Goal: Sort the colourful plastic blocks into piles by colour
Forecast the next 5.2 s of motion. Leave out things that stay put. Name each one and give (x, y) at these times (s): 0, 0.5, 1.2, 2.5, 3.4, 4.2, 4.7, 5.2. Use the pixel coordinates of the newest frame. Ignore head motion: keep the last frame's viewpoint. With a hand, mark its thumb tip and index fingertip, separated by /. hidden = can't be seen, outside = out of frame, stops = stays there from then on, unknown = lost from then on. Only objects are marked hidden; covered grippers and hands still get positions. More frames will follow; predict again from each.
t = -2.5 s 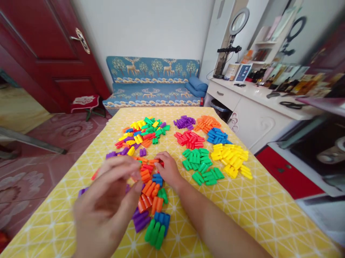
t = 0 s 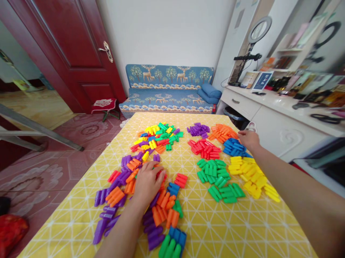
red plastic block: (181, 180) (181, 180) (181, 176) (158, 184) (158, 184) (158, 184) hidden hidden
green plastic block: (170, 248) (170, 248) (170, 248) (167, 247) (168, 210) (170, 198) (172, 196) (172, 196)
blue plastic block: (177, 236) (177, 236) (177, 236) (174, 233) (173, 201) hidden hidden hidden
left hand: (164, 171)/(165, 170) (163, 171)/(165, 170) (163, 171)/(165, 171) (162, 170)/(164, 166) (74, 159)/(82, 152) (147, 156)/(148, 148) (157, 144)/(159, 140) unknown
right hand: (238, 136)/(237, 134) (202, 156)/(197, 152) (181, 177)/(177, 176) outside/(162, 201) (164, 204)/(165, 179) (168, 181)/(176, 164) (175, 170)/(178, 159) (175, 170)/(177, 161)

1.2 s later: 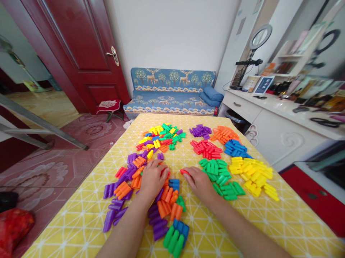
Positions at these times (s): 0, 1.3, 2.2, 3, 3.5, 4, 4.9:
red plastic block: (184, 173) (165, 177) (165, 177) (165, 177) hidden hidden hidden
green plastic block: (174, 242) (171, 237) (172, 205) (174, 193) (176, 190) stops
blue plastic block: (181, 228) (178, 225) (177, 197) hidden hidden hidden hidden
left hand: (167, 169)/(169, 169) (166, 167)/(168, 164) (88, 154)/(95, 148) (152, 154)/(153, 147) (162, 143)/(163, 140) unknown
right hand: (184, 175)/(180, 173) (168, 255)/(166, 195) (168, 198)/(169, 176) (172, 177)/(179, 162) (178, 167)/(181, 158) (179, 168)/(180, 159) (182, 167)/(181, 164)

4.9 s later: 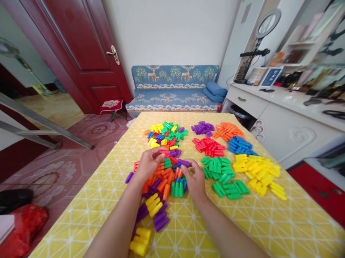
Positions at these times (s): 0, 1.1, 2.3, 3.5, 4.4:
purple plastic block: (183, 163) (177, 158) hidden hidden hidden
orange plastic block: hidden (155, 162) (175, 163) (210, 142) hidden
left hand: (167, 155)/(168, 151) (157, 166)/(160, 158) (177, 167)/(177, 160) (169, 157)/(165, 157) (169, 157)/(165, 157)
right hand: (183, 166)/(182, 162) (184, 165)/(182, 160) (178, 168)/(179, 161) (214, 145)/(216, 140) unknown

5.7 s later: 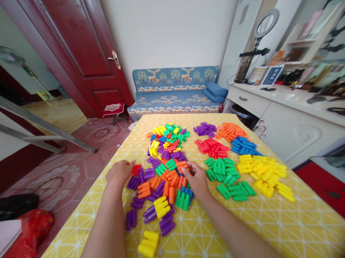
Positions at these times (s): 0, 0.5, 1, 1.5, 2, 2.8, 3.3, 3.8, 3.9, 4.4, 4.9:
orange plastic block: (182, 167) (182, 167) (182, 166) (204, 148) (243, 126) (239, 131) hidden hidden hidden hidden hidden
red plastic block: (136, 170) (163, 157) (172, 163) (175, 166) stops
yellow plastic block: hidden hidden hidden hidden hidden hidden hidden (153, 147) (153, 147) (156, 146) (161, 150)
left hand: (137, 159)/(132, 165) (161, 157)/(162, 152) (172, 169)/(172, 157) (169, 167)/(169, 158) (169, 167)/(169, 158) (169, 167)/(169, 158) (169, 167)/(169, 159) (153, 153)/(151, 142) (151, 154)/(151, 141) (156, 153)/(160, 141) (163, 152)/(163, 149)
right hand: (183, 169)/(183, 165) (183, 168)/(182, 165) (185, 168)/(186, 162) (208, 150)/(210, 146) (246, 126)/(249, 123) (242, 127)/(243, 127) (200, 152)/(198, 149) (185, 164)/(183, 159) stops

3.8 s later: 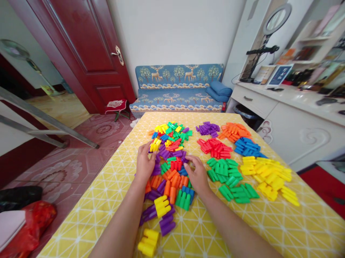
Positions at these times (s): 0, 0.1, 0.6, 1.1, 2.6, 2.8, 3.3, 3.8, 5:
yellow plastic block: (155, 145) (155, 145) (158, 144) (163, 148) (185, 164) (196, 159) (272, 164) (270, 166) hidden
yellow plastic block: hidden hidden hidden (159, 149) (169, 165) (167, 164) (167, 163) (167, 163) (182, 168)
left hand: (155, 151)/(152, 140) (152, 152)/(152, 139) (157, 151)/(162, 139) (165, 151)/(165, 147) (181, 164)/(184, 158) (180, 162)/(180, 156) (178, 161)/(180, 158) (165, 155)/(174, 148) (183, 167)/(185, 159)
right hand: (187, 163)/(185, 158) (187, 164)/(185, 158) (187, 163)/(185, 159) (186, 162)/(185, 157) (183, 168)/(184, 160) (194, 163)/(195, 154) (267, 161)/(270, 158) (232, 159)/(227, 155) (181, 171)/(179, 161)

